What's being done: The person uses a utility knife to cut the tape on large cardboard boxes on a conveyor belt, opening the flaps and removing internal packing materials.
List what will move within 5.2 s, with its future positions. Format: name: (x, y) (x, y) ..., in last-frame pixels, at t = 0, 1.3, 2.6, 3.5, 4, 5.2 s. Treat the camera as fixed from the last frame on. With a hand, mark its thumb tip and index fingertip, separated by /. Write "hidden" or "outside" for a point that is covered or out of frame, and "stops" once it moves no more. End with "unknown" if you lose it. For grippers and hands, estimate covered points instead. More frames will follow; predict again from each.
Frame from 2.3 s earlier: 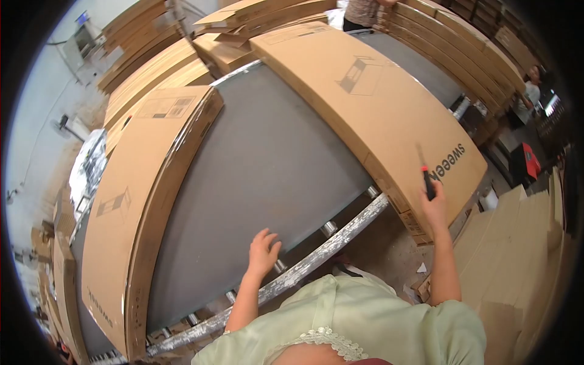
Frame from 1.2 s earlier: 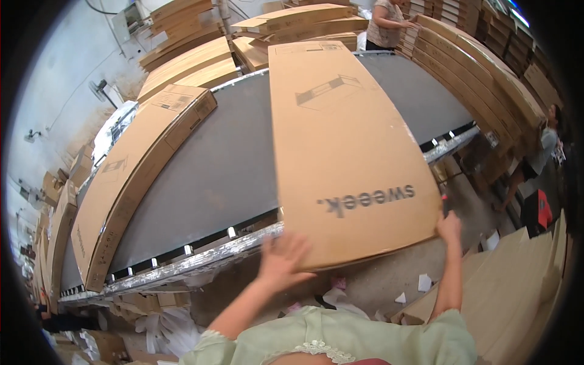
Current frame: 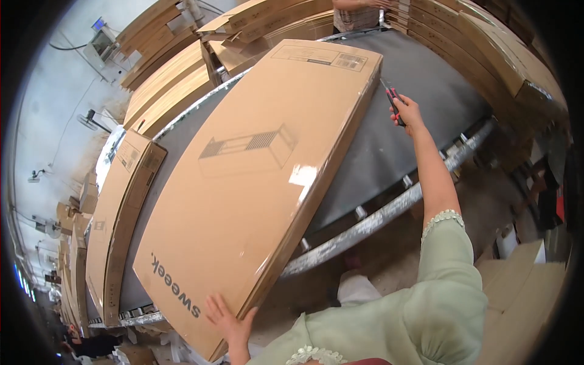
red and black utility knife: (392, 99) (248, 299) (219, 214) (191, 215) (189, 225) (166, 226)
large flat sweeek cardboard box: (255, 173) (201, 263) (189, 246) (203, 222) (203, 221) (174, 231)
left hand: (254, 312)/(216, 296) outside/(171, 359) (245, 264)/(231, 260) (208, 244)/(206, 244) (204, 258)/(203, 259) (187, 256)/(180, 259)
right hand: (394, 98)/(394, 95) (250, 308)/(249, 290) (244, 218)/(225, 204) (204, 209)/(191, 208) (203, 221)/(191, 217) (183, 227)/(172, 220)

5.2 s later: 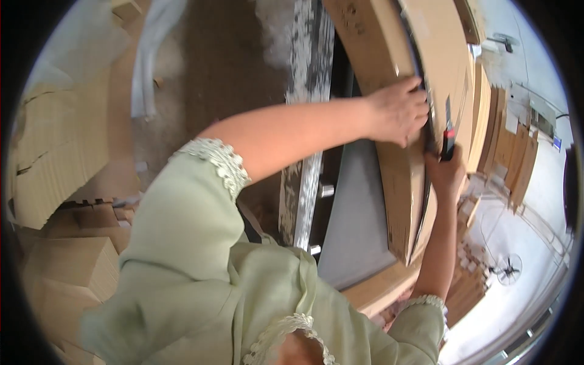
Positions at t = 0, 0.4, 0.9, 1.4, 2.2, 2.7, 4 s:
red and black utility knife: (449, 137) (433, 141) (410, 164) (325, 331) (283, 351) (411, 267) hidden
large flat sweeek cardboard box: (429, 114) (422, 49) (458, 119) (462, 150) (462, 150) (478, 158) (456, 150)
large flat sweeek cardboard box: hidden hidden (361, 304) (361, 304) (349, 294) (339, 279) (339, 279)
left hand: (409, 131)/(415, 114) (393, 95)/(405, 90) (399, 77)/(423, 72) (326, 232)/(333, 223) (261, 326)/(263, 316) (418, 197)/(437, 191) (416, 196)/(437, 187)
right hand: (430, 152)/(446, 152) (408, 147)/(424, 150) (401, 170)/(406, 169) (318, 329)/(318, 332) (283, 346)/(279, 349) (406, 264)/(410, 268) (436, 229)/(436, 229)

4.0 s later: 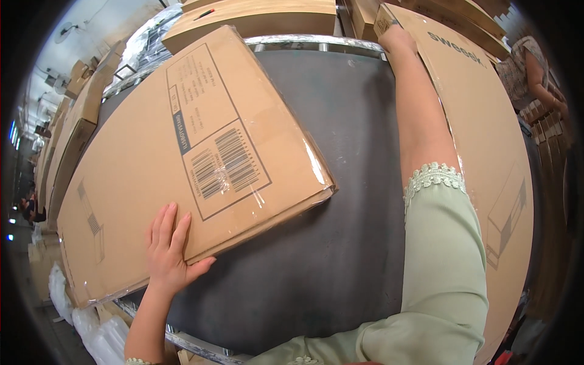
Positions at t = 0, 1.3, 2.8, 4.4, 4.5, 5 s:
red and black utility knife: hidden outside outside (445, 289) (445, 292) (418, 283)
large flat sweeek cardboard box: (146, 173) (107, 237) (100, 222) stops
large flat sweeek cardboard box: (488, 173) (488, 173) (434, 334) (455, 279) (450, 290) (425, 296)
left hand: (210, 257)/(185, 214) (217, 222)/(204, 193) (372, 336)/(377, 322) (390, 290)/(414, 267) (373, 288)/(396, 274) (357, 284)/(375, 276)
right hand: (387, 39)/(390, 35) outside outside (426, 316)/(446, 302) (431, 318)/(449, 303) (401, 305)/(423, 297)

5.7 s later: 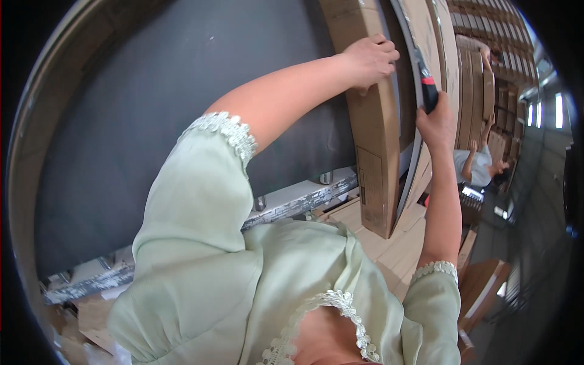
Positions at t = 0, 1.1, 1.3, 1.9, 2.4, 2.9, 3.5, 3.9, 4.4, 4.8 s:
red and black utility knife: (428, 86) (439, 83) (453, 94) (446, 92) (404, 71) (394, 179) (342, 288) (333, 277) (337, 293) (352, 287)
large flat sweeek cardboard box: (406, 100) (384, 54) (379, 50) (359, 47) (355, 83) (366, 153) (403, 213) (397, 175) (401, 188) (358, 357)
left hand: (362, 84)/(383, 70) (402, 49)/(397, 50) (408, 46)/(408, 50) (392, 42)/(388, 39) (357, 44)/(352, 36) (271, 91)/(273, 77) (318, 239)/(333, 229) (411, 197)/(415, 179) (405, 217)/(407, 186) (308, 313)/(295, 309)
right hand: (423, 107)/(434, 96) (420, 105)/(438, 93) (423, 110)/(440, 95) (409, 114)/(431, 93) (375, 110)/(395, 87) (378, 191)/(389, 188) (337, 287)/(341, 285) (327, 278)/(325, 278) (332, 294)/(330, 293) (348, 286)/(343, 286)

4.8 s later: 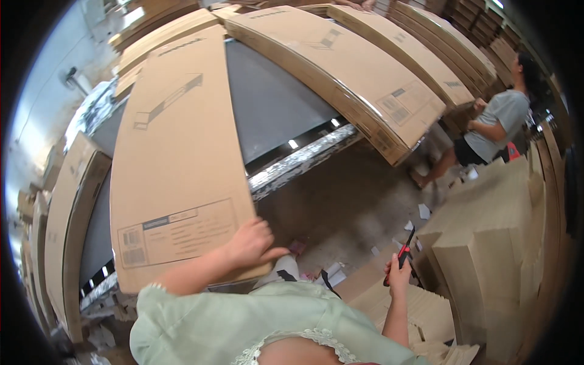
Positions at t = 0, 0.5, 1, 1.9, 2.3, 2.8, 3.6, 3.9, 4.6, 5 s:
red and black utility knife: (403, 253) (362, 179) (271, 65) (238, 52) (228, 48) (292, 107) (337, 201) (238, 165) (303, 188) (270, 219)
large flat sweeek cardboard box: (178, 146) (144, 151) (146, 133) (160, 100) (143, 123) (136, 149) (124, 158) (124, 161) (116, 155) (109, 173)
left hand: (283, 253)/(263, 245) (219, 173)/(213, 181) (209, 113)/(193, 101) (197, 127)/(183, 116) (186, 135)/(171, 123) (181, 136)/(168, 122) (161, 147)/(151, 134) (155, 154)/(145, 141) (145, 159)/(135, 147) (143, 164)/(135, 152)
right hand: (395, 253)/(392, 259) (363, 198)/(366, 179) (269, 71)/(270, 61) (215, 38)/(218, 38) (224, 54)/(231, 50) (284, 121)/(292, 108) (318, 211)/(330, 194) (236, 169)/(236, 153) (283, 202)/(295, 188) (240, 233)/(249, 216)

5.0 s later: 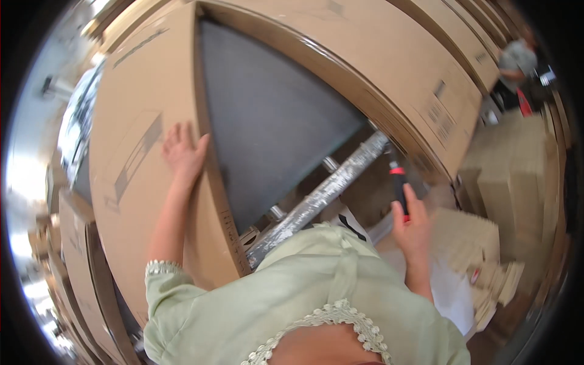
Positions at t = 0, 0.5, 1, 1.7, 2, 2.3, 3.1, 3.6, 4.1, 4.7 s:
red and black utility knife: (398, 180) (286, 191) (286, 191) (286, 191) (286, 191) (286, 191) (286, 191) (235, 197) (390, 210) (439, 294)
large flat sweeek cardboard box: (151, 164) (150, 289) stops
large flat sweeek cardboard box: (374, 50) (374, 50) (352, 47) (360, 63) (357, 68) (356, 75) (300, 68) (331, 100) (394, 136) (320, 91)
left hand: (204, 137)/(185, 122) (274, 87)/(272, 83) (304, 73)/(300, 63) (304, 90)/(290, 81) (296, 94)/(284, 86) (293, 96)/(282, 87) (273, 108)/(267, 107) (249, 196)/(235, 210) (405, 249)/(399, 237) (454, 151)/(447, 123)
right hand: (394, 202)/(404, 182) (314, 84)/(321, 56) (324, 65)/(304, 47) (318, 80)/(288, 57) (315, 85)/(287, 59) (312, 69)/(274, 51) (300, 89)/(287, 66) (345, 154)/(345, 132) (413, 248)/(415, 221) (445, 293)/(441, 293)

